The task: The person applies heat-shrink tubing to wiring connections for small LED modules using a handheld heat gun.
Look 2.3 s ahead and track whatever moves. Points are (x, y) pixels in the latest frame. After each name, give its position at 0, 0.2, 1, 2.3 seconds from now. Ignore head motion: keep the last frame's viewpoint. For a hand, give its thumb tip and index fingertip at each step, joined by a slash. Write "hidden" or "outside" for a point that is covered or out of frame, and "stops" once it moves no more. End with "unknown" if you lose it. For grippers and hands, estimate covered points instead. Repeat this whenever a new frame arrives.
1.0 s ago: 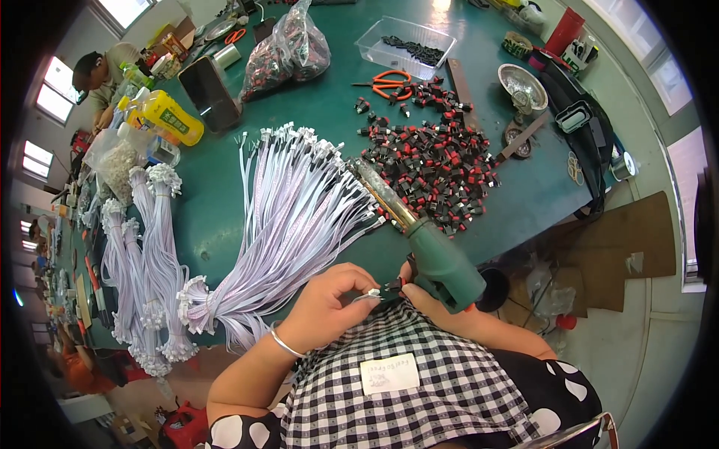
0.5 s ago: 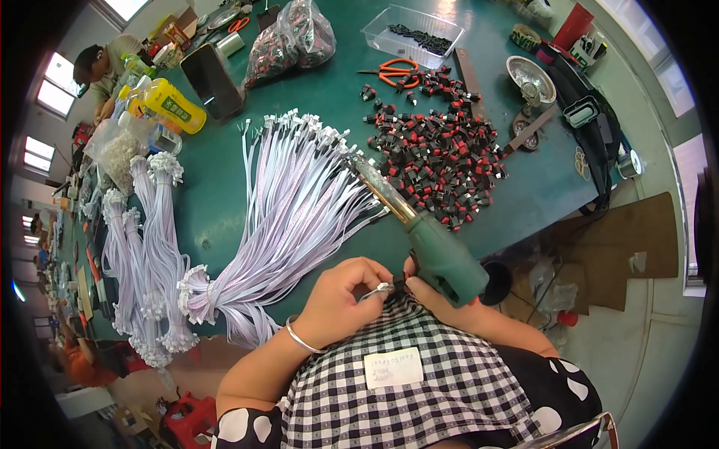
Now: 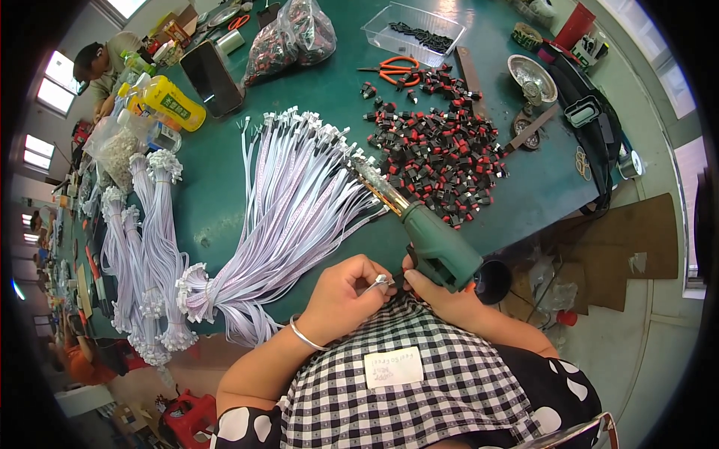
green heat gun: (421, 224) (421, 225) (476, 305) (393, 232)
white wire with connector and red-black module: (383, 281) (385, 279) (376, 254) (360, 269)
left hand: (383, 285)/(377, 285) (384, 283)/(378, 282) (380, 254)/(375, 260) (361, 275)/(356, 274)
right hand: (407, 274)/(408, 259) (408, 272)/(409, 256) (465, 320)/(467, 294) (380, 273)/(380, 247)

